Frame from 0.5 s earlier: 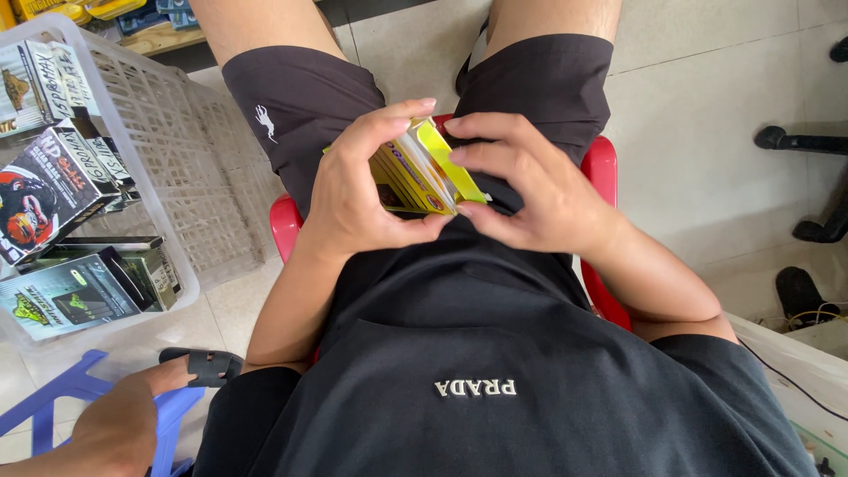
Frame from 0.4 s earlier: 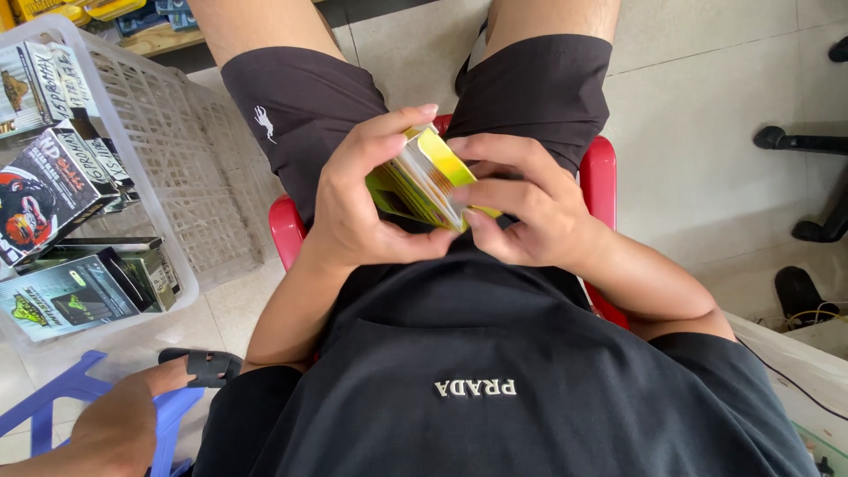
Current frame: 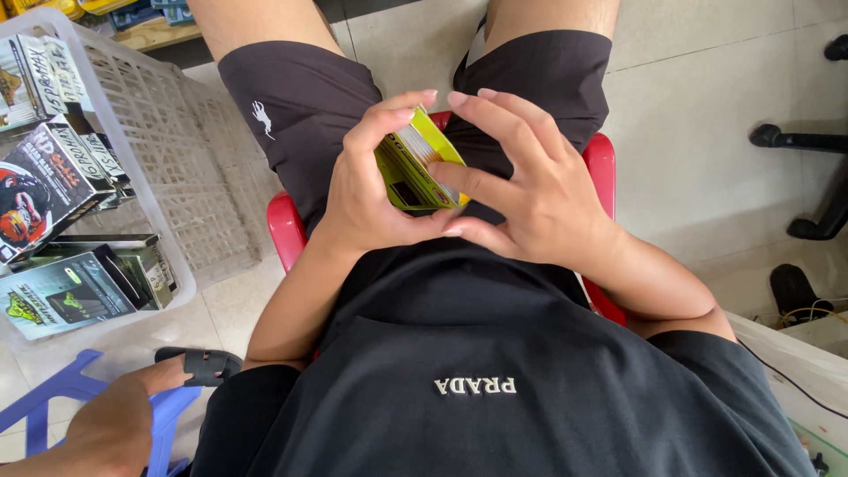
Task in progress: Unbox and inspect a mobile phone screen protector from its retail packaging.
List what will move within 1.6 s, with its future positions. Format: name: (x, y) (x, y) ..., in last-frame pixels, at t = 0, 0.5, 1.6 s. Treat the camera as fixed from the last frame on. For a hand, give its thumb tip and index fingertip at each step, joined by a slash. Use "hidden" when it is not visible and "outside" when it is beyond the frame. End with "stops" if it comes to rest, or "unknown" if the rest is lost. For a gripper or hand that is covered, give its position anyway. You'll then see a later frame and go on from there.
yellow-green screen protector box: (416, 164) (429, 156) (422, 146)
left hand: (464, 201)/(401, 116) (456, 191)/(413, 128) (466, 193)/(415, 135)
right hand: (441, 226)/(435, 165) (465, 186)/(476, 124) (467, 176)/(442, 138)

